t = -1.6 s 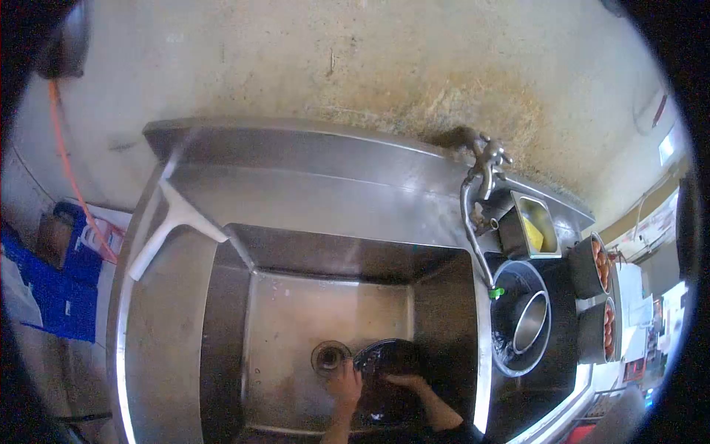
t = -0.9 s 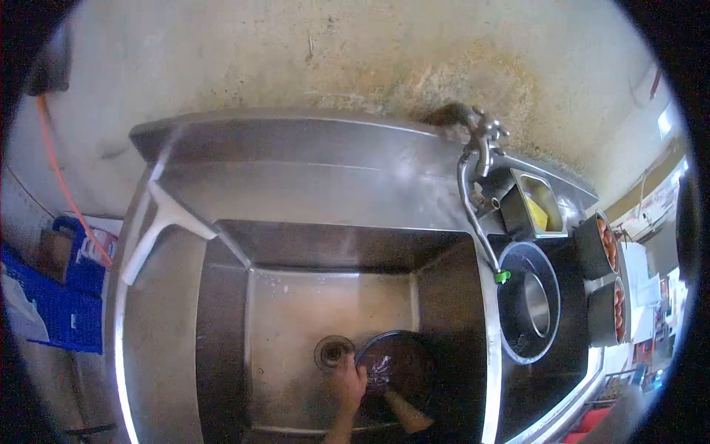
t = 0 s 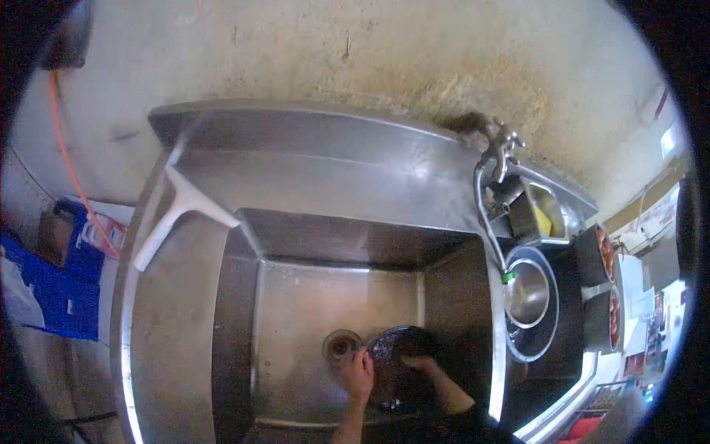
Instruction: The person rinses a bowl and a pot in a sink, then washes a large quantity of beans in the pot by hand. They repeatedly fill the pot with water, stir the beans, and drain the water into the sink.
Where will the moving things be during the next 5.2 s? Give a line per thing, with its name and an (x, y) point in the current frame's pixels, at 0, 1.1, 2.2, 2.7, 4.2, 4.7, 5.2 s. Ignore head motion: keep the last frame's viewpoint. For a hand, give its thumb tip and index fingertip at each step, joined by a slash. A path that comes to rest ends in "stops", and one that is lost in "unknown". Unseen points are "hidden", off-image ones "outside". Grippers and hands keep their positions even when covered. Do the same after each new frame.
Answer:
left hand: (366, 352)/(363, 346) (367, 352)/(364, 347) (367, 354)/(364, 350) (373, 355)/(365, 348) (400, 366)/(400, 349) (363, 353)/(360, 338) (447, 383)/(452, 368)
right hand: (397, 359)/(400, 352) (368, 368)/(367, 356) (378, 367)/(385, 349) (384, 373)/(391, 357) (384, 363)/(392, 345) (399, 352)/(395, 361) (390, 369)/(386, 368)

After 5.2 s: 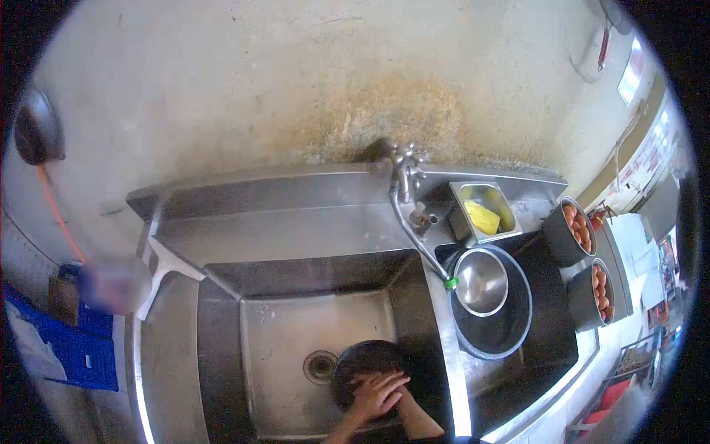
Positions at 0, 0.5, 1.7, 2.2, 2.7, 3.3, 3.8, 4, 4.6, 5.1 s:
dark pot of beans: (372, 380) (372, 380) (360, 397) outside outside outside outside outside outside outside
left hand: (400, 389)/(404, 374) (347, 373)/(347, 356) (327, 371)/(327, 361) outside outside outside outside outside outside outside
right hand: (360, 381)/(360, 380) (356, 381)/(360, 357) (391, 430)/(390, 429) outside outside outside outside outside outside outside

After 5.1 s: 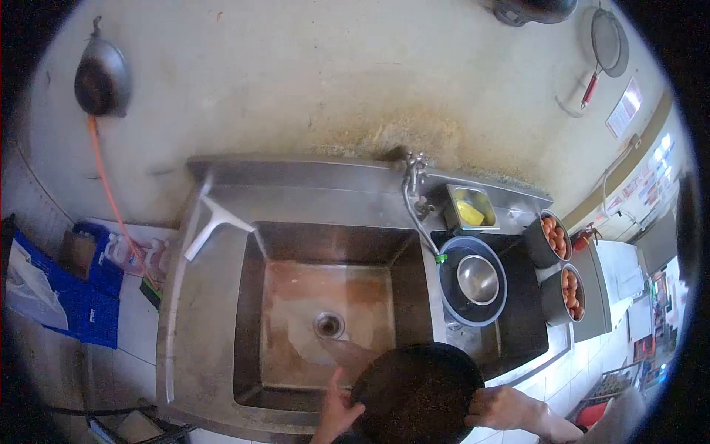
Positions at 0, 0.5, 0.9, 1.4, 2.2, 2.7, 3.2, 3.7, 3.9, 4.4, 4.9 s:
dark pot of beans: (419, 396) (415, 397) (412, 398) (405, 413) (397, 434) (385, 414) (388, 398) (384, 387) stops
left hand: (363, 404)/(339, 367) (363, 404)/(339, 368) (362, 406)/(338, 369) (357, 388)/(356, 377) (346, 416)/(346, 401) (336, 390)/(341, 376) (325, 387)/(329, 370) (325, 381)/(328, 366) (321, 381)/(323, 367) (323, 383)/(326, 369) (324, 386)/(328, 370)
right hand: (475, 419)/(468, 418) (472, 412)/(466, 412) (470, 413)/(466, 412) outside (438, 418)/(461, 391) outside (435, 439)/(448, 432) (422, 432)/(449, 407) (421, 428)/(447, 404) (421, 427)/(445, 403) (427, 423)/(446, 401)

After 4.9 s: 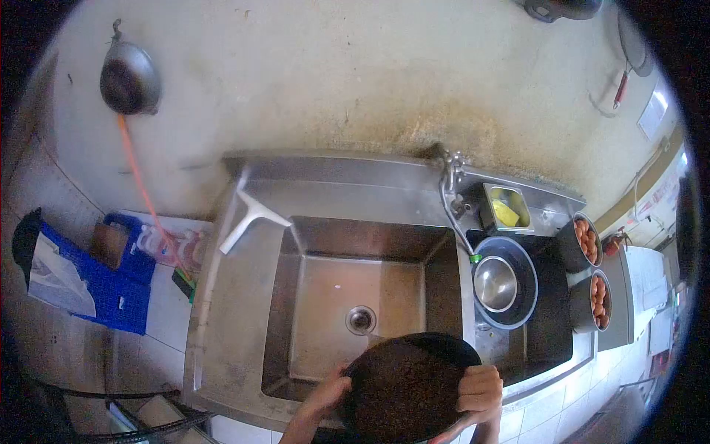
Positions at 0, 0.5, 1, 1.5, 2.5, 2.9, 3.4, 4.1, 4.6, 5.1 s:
dark pot of beans: (410, 387) (404, 386) (399, 387) (390, 394) (391, 434) (389, 426) (388, 404) (380, 384) (374, 376) (380, 379)
left hand: (352, 382)/(358, 367) (344, 383)/(352, 369) (336, 382)/(347, 371) (337, 382)/(342, 363) (349, 419)/(356, 401) (348, 408)/(350, 392) (340, 377)/(342, 367) (328, 361)/(338, 364) (322, 351)/(338, 357) (324, 356)/(340, 361)
right hand: (448, 426)/(469, 406) (441, 420)/(466, 398) (421, 433)/(463, 401) (403, 442)/(446, 420) (423, 416)/(429, 385) (406, 442)/(409, 435) (407, 443)/(417, 441) (409, 416)/(417, 409) (395, 413)/(414, 396) (391, 414)/(423, 396)

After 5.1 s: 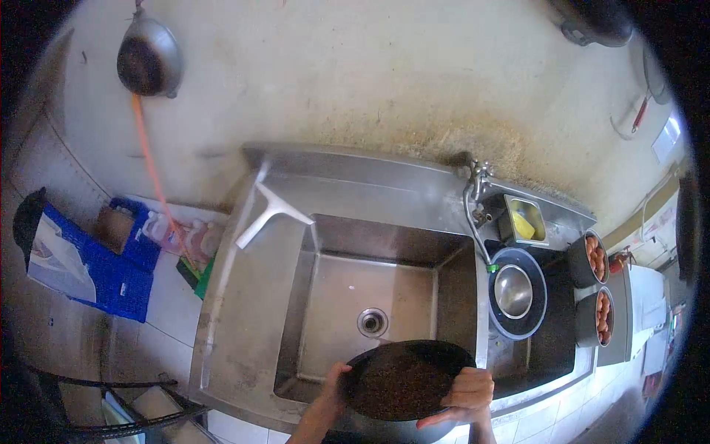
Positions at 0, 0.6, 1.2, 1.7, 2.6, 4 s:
dark pot of beans: (408, 386) (415, 392) (414, 393) (412, 395) (408, 402) (409, 430)
left hand: (348, 362)/(364, 366) (349, 370)/(368, 376) (352, 374)/(370, 376) (348, 376)/(366, 376) (348, 388)/(365, 388) (366, 412)/(377, 387)
right hand: (422, 421)/(453, 403) (429, 423)/(471, 405) (430, 426)/(471, 407) (427, 428)/(470, 408) (423, 438)/(464, 417) outside

